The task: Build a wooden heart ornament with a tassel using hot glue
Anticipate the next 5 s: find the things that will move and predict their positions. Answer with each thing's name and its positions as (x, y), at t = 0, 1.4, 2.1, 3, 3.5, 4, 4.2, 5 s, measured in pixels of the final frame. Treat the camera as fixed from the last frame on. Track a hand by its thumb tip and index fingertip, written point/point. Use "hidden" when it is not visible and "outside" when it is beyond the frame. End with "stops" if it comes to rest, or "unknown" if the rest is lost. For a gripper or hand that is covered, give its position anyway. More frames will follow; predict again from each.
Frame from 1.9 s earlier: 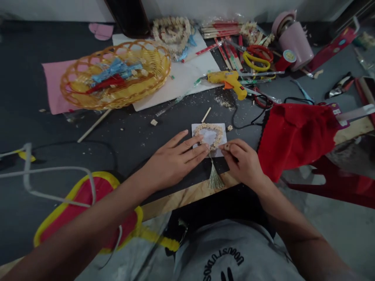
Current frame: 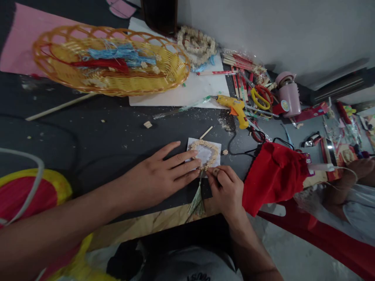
left hand: (180, 177)/(197, 175) (184, 178)/(200, 172) (181, 176)/(198, 169) (189, 172)/(200, 167) (187, 175)/(201, 169) (189, 175)/(200, 169) stops
right hand: (211, 173)/(205, 173) (206, 173)/(207, 176) (206, 168)/(207, 174) (219, 170)/(214, 172) (209, 174)/(205, 175) (218, 170)/(213, 172) (216, 169)/(213, 173) (209, 167)/(205, 169)

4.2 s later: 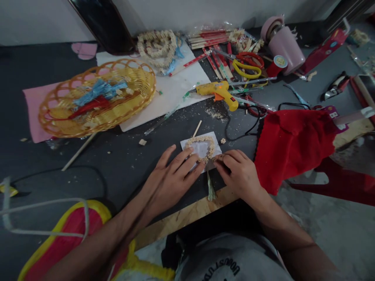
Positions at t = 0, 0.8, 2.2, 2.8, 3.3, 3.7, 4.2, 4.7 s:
pale green tassel: (211, 190) (210, 189) (209, 190) (209, 190) (209, 190) (208, 189) (207, 181) (213, 179)
left hand: (193, 174)/(203, 164) (189, 173)/(199, 165) (190, 174)/(200, 167) (190, 173)/(198, 166) (191, 172)/(200, 165) (190, 173)/(199, 165) (190, 173)/(199, 166) (188, 176)/(200, 173)
right hand: (216, 161)/(216, 165) (208, 161)/(206, 163) (208, 163)/(208, 165) (210, 165)/(210, 167) (211, 164)/(210, 165) (211, 165)/(211, 167) (208, 180)/(210, 184) (217, 179)/(220, 183)

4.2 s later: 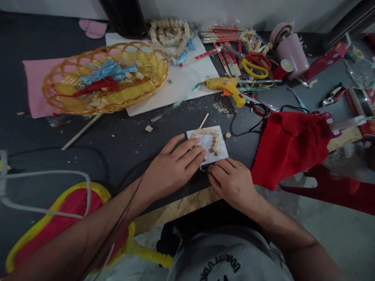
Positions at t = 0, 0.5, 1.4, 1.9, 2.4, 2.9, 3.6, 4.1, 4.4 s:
pale green tassel: (210, 172) (215, 170) (212, 166) (214, 170) (220, 168) (224, 171) hidden hidden hidden
right hand: (210, 171)/(212, 175) (220, 171)/(222, 175) (212, 160)/(211, 162) (215, 158)/(214, 161) (220, 166)/(220, 170) (218, 168)/(221, 169) (215, 155)/(216, 160) stops

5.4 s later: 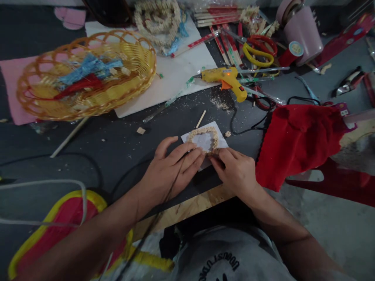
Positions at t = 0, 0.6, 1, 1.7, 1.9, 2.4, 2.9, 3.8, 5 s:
left hand: (192, 163)/(206, 159) (195, 162)/(204, 160) (196, 163)/(208, 157) (197, 160)/(208, 155) (197, 163)/(207, 156) (196, 163)/(207, 156) (198, 161)/(207, 155) (195, 160)/(205, 157) (205, 153)/(207, 150)
right hand: (213, 155)/(216, 160) (213, 154)/(216, 158) (223, 154)/(224, 155) (218, 153)/(218, 156) (218, 153)/(219, 156) (216, 154)/(217, 156) (217, 154)/(220, 156) (217, 150)/(214, 151) (218, 147)/(213, 145)

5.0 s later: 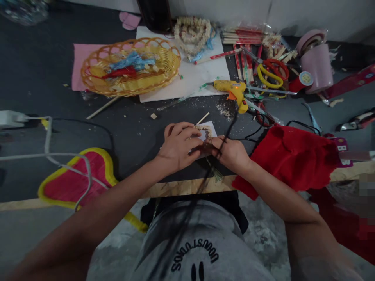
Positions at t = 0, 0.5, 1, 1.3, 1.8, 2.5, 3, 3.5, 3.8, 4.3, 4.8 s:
right hand: (211, 147)/(208, 145) (213, 149)/(212, 150) (211, 148)/(212, 152) (209, 149)/(214, 154) (210, 149)/(214, 155) (212, 145)/(209, 150) stops

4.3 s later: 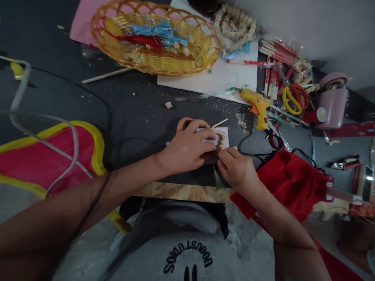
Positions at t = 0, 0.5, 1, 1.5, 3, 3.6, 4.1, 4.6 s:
left hand: (214, 153)/(213, 152) (213, 153)/(212, 152) (214, 152)/(212, 152) (215, 153)/(212, 152) (208, 149)/(213, 149) (203, 155)/(209, 151) (209, 190)/(215, 178) (198, 166)/(204, 166)
right hand: (221, 156)/(217, 160) (222, 157)/(216, 159) (220, 156)/(218, 161) (223, 154)/(218, 160) (223, 154)/(218, 159) (224, 154)/(217, 157) (219, 153)/(215, 151) (221, 153)/(215, 151)

